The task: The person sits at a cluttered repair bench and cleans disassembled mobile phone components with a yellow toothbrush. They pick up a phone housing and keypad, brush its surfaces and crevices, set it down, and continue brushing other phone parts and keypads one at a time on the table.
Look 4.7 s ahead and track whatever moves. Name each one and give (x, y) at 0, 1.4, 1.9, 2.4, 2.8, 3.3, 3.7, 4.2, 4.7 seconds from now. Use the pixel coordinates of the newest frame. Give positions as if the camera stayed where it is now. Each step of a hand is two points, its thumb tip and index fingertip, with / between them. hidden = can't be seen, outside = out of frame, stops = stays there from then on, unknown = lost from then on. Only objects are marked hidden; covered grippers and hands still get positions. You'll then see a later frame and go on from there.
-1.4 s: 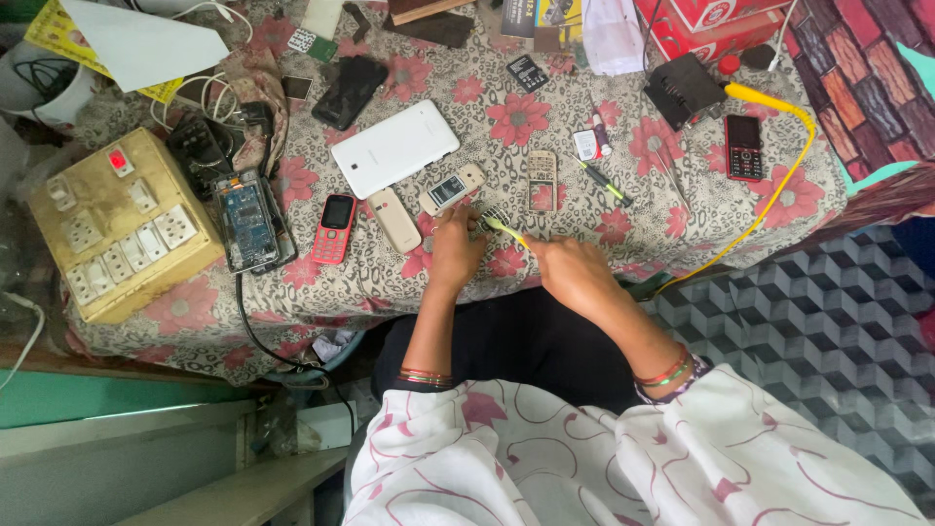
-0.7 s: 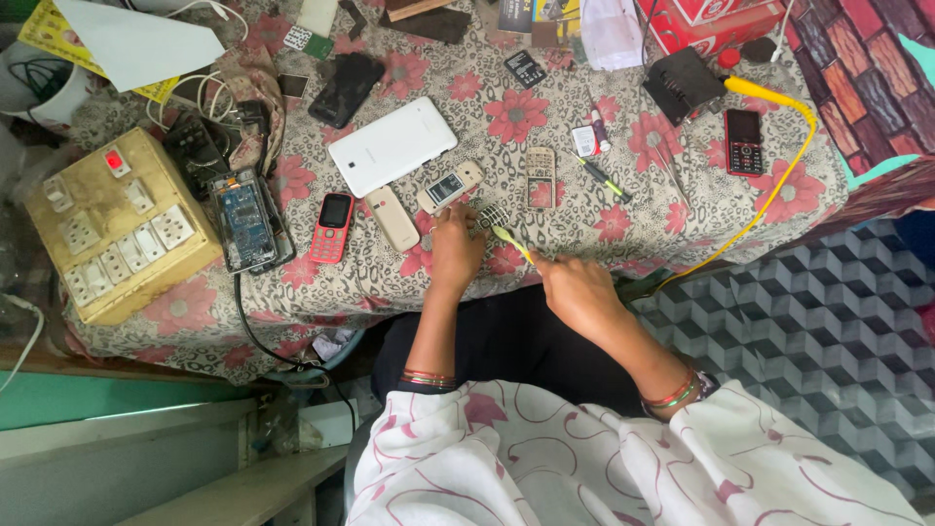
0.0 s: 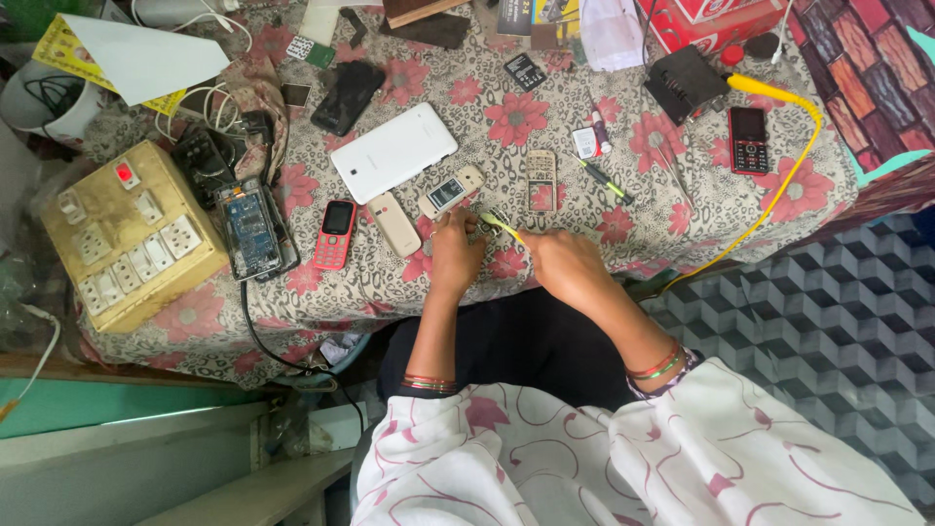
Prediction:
yellow toothbrush: (516, 235) (524, 244) (519, 229) (510, 245) (522, 250) (512, 244) (517, 257) (509, 252) (519, 230)
right hand: (537, 248)/(518, 231) (547, 261)/(527, 242) (540, 239)/(520, 226) (532, 255)/(513, 242) (546, 263)/(525, 247) (536, 258)/(515, 242) (543, 273)/(526, 257) (533, 266)/(516, 248) (541, 241)/(522, 227)

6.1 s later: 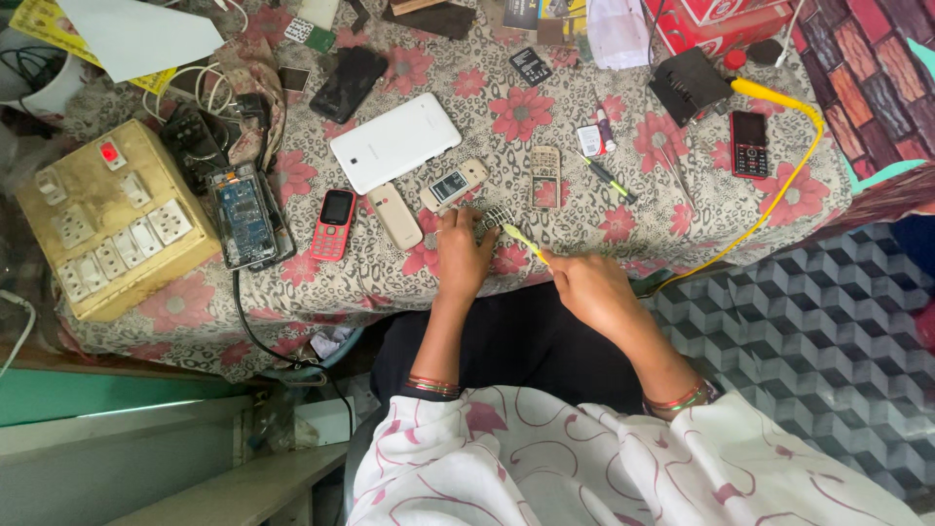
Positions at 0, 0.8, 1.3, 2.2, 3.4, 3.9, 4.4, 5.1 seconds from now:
yellow toothbrush: (536, 251) (536, 249) (519, 226) (520, 239) (547, 228) (530, 248) (526, 225) (542, 244)
left hand: (494, 232)/(478, 217) (493, 232)/(478, 219) (492, 232)/(477, 218) (481, 221)/(467, 207) (505, 234)/(498, 204) (497, 242)/(487, 216) stops
right hand: (556, 269)/(542, 252) (556, 271)/(544, 251) (538, 243)/(524, 223) (537, 261)/(526, 239) (568, 251)/(552, 226) (545, 273)/(535, 253) (541, 247)/(532, 226) (560, 268)/(548, 247)

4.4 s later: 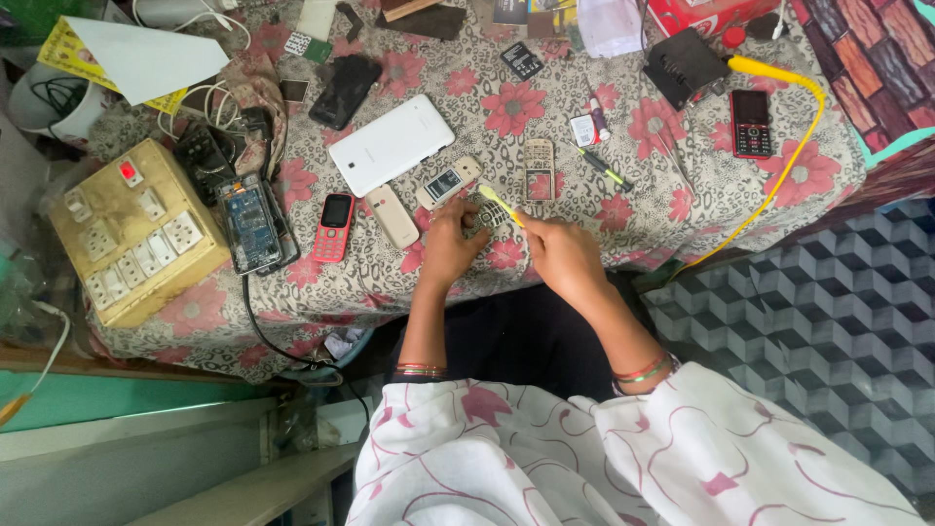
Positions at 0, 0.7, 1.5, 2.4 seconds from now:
yellow toothbrush: (511, 213) (529, 232) (529, 249) (516, 223)
right hand: (528, 235)/(518, 215) (547, 255)/(535, 235) (547, 271)/(536, 250) (531, 242)/(520, 222)

